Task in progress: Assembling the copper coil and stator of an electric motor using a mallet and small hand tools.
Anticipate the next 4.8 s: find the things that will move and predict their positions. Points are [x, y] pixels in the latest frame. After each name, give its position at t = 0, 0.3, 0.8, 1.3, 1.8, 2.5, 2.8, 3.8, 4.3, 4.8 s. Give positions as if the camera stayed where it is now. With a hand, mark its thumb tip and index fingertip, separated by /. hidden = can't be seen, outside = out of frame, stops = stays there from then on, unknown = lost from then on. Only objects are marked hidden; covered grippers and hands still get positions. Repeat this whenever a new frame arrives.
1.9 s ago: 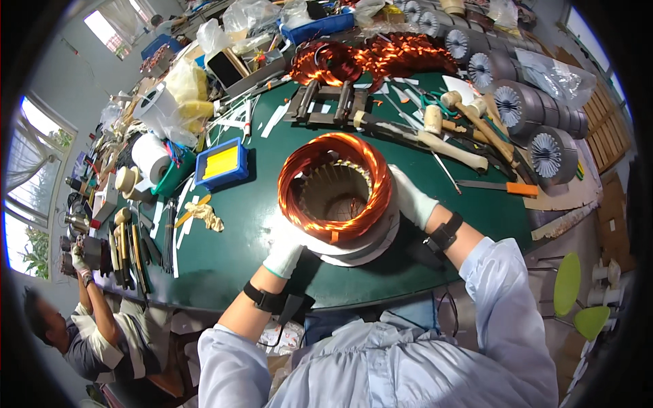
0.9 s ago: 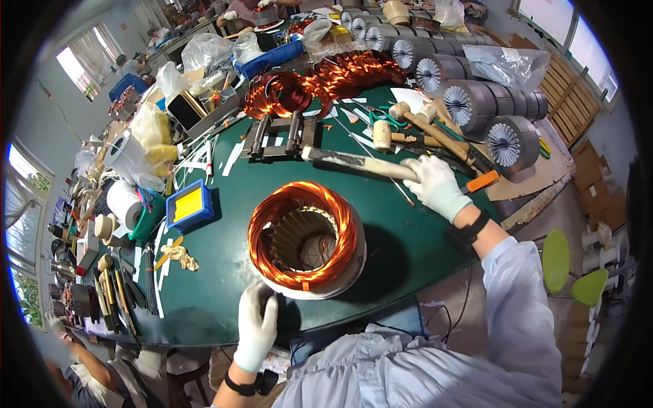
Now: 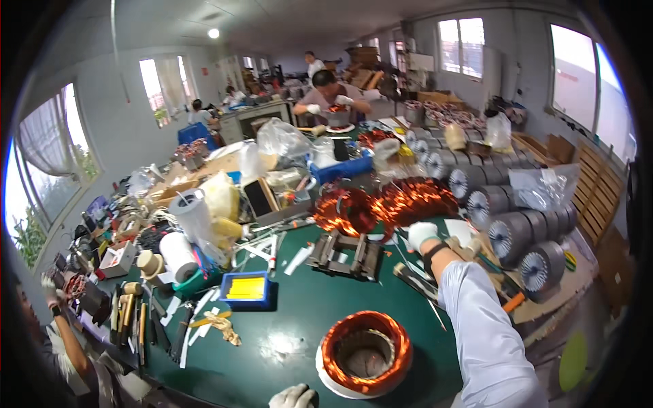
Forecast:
stator with copper windings: [365, 353] [365, 353] [365, 353] [365, 353] [365, 353] [369, 357] [368, 357] [371, 365] stops
thin metal pick with black handle: hidden hidden hidden hidden hidden [403, 381] [390, 378] [391, 381] outside outside
orange tape strips: [365, 389] [365, 389] [365, 389] [365, 389] [365, 389] [365, 389] [365, 389] [361, 357] [347, 365] [262, 371]
left hand: [310, 405]/[311, 391] [311, 405]/[311, 391] [307, 404]/[310, 392] [307, 404]/[311, 392] [309, 403]/[310, 391] [353, 383]/[362, 365] [356, 383]/[363, 363] [362, 352]/[363, 345] [348, 359]/[350, 349] [262, 353]/[264, 346]
right hand: [411, 245]/[414, 239] [404, 235]/[405, 236] [427, 242]/[420, 245] [405, 247]/[410, 241] [440, 241]/[428, 240] [420, 393]/[417, 381] [405, 390]/[407, 384] [404, 391]/[408, 388] outside outside

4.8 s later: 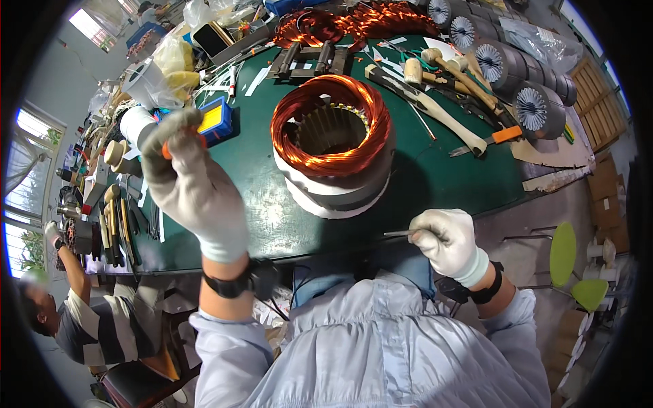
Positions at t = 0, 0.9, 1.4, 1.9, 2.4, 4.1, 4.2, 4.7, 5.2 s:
stator with copper windings: [333, 138] [343, 129] stops
thin metal pick with black handle: [404, 234] [388, 170] [385, 176] [438, 194] [401, 173] [388, 156] [385, 158] [389, 161] [385, 170]
orange tape strips: [175, 149] [314, 121] [322, 138] [321, 155] [213, 142] [340, 166] [340, 166] [340, 168] [339, 172]
left hand: [180, 130]/[185, 124] [316, 125]/[319, 112] [322, 139]/[317, 124] [335, 189]/[339, 168] [182, 142]/[193, 120] [332, 166]/[327, 157] [331, 166]/[325, 155] [337, 170]/[329, 157] [334, 171]/[331, 161]
right hand: [406, 233]/[413, 234] [408, 183]/[397, 167] [386, 181]/[387, 173] [437, 195]/[440, 189] [416, 180]/[412, 168] [422, 162]/[408, 149] [418, 166]/[406, 155] [410, 173]/[396, 157] [390, 181]/[383, 162]

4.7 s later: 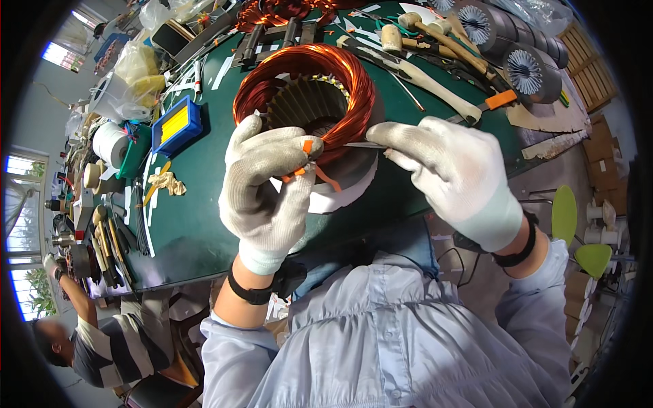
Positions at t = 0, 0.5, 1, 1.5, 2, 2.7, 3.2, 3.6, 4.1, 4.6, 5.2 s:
thin metal pick with black handle: [371, 146] [369, 155] [382, 146] [384, 141] [372, 140] [361, 141] [353, 178] [393, 134] [405, 162] [404, 164] [402, 174]
orange tape strips: [310, 167] [309, 172] [307, 170] [307, 173] [302, 170] [294, 168] [296, 173] [321, 154] [215, 149] hidden hidden
left hand: [310, 166]/[296, 154] [308, 167]/[300, 158] [307, 164]/[299, 156] [309, 164]/[300, 158] [301, 161]/[294, 154] [299, 159]/[286, 153] [300, 162]/[286, 154] [329, 175]/[330, 153] [234, 129]/[214, 110] [312, 185]/[331, 150] [335, 173]/[337, 149]
right hand: [398, 157]/[379, 140] [375, 168]/[365, 146] [408, 156]/[396, 138] [416, 155]/[397, 133] [403, 146]/[381, 128] [396, 140]/[377, 130] [381, 173]/[366, 161] [410, 141]/[398, 132] [413, 165]/[401, 158] [415, 171]/[402, 165] [415, 182]/[402, 176]

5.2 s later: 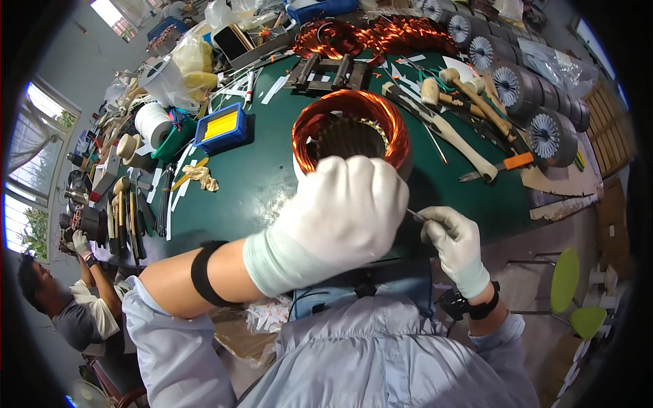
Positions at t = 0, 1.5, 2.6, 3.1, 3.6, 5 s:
stator with copper windings: [351, 141] [351, 141] [351, 141] [351, 141] [351, 141] [346, 159]
thin metal pick with black handle: [418, 216] [481, 181] [482, 184] [481, 184] [480, 184] [367, 105]
orange tape strips: hidden [219, 314] [206, 310] [242, 305] hidden hidden
left hand: [366, 203]/[372, 184] [206, 314]/[214, 312] [208, 314]/[202, 306] [213, 319]/[215, 321] outside [351, 214]/[346, 180]
right hand: [428, 225]/[418, 218] [448, 186]/[442, 203] [445, 191]/[438, 204] [444, 192]/[438, 207] [444, 195]/[437, 207] [441, 224]/[436, 216]

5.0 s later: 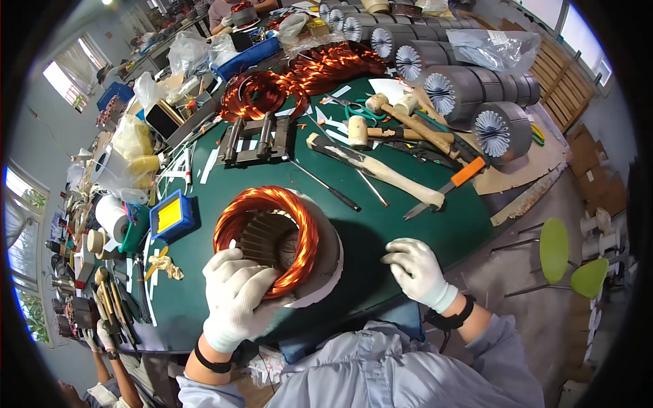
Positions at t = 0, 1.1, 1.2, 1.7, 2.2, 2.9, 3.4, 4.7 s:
stator with copper windings: [276, 245] [287, 235] [281, 240] [274, 243] stops
long flat metal rod: [369, 185] [363, 151] [354, 142] [399, 214] [401, 190] [350, 179] [419, 198] [388, 267]
white insulation paper strips: [210, 165] [210, 165] [210, 165] [210, 165] [215, 156] [294, 324] [325, 341] [331, 261]
left hand: [292, 296]/[275, 273] [312, 291]/[291, 262] [297, 298]/[278, 269] [221, 202]/[214, 194] [211, 164]/[210, 163] [307, 340]/[290, 330] [332, 339]/[324, 331] [333, 276]/[326, 278]
right hand: [393, 267]/[387, 260] [372, 169]/[372, 151] [373, 163]/[366, 153] [414, 248]/[416, 255] [419, 247]/[417, 254] [340, 331]/[332, 278] [335, 338]/[337, 324] [432, 289]/[414, 277]

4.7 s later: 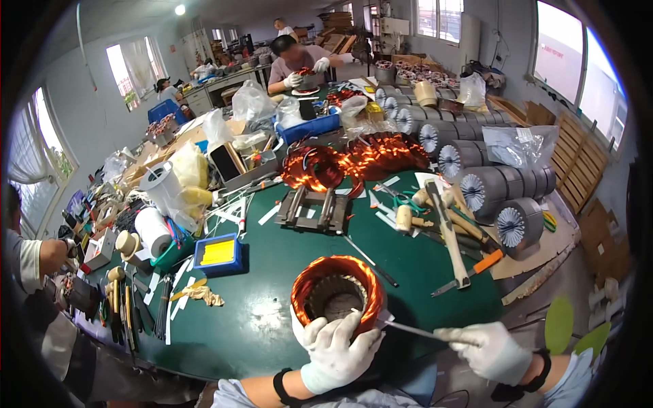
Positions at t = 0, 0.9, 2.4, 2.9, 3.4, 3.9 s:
stator with copper windings: [338, 301] [335, 298] [332, 289] [335, 299] [332, 292] [332, 289]
long flat metal rod: [418, 331] hidden [387, 330] [401, 332] stops
white insulation paper strips: [384, 319] hidden [367, 319] [357, 324] [360, 326] [364, 328]
left hand: [376, 333]/[375, 333] [353, 279]/[361, 259] [351, 338]/[356, 326] [343, 265]/[359, 249] [328, 267]/[351, 244] [339, 334]/[345, 326]
right hand: [451, 349]/[437, 341] [416, 352]/[413, 343] [404, 351]/[399, 336] [412, 349]/[406, 339] [398, 346]/[392, 339] [421, 359]/[411, 353]

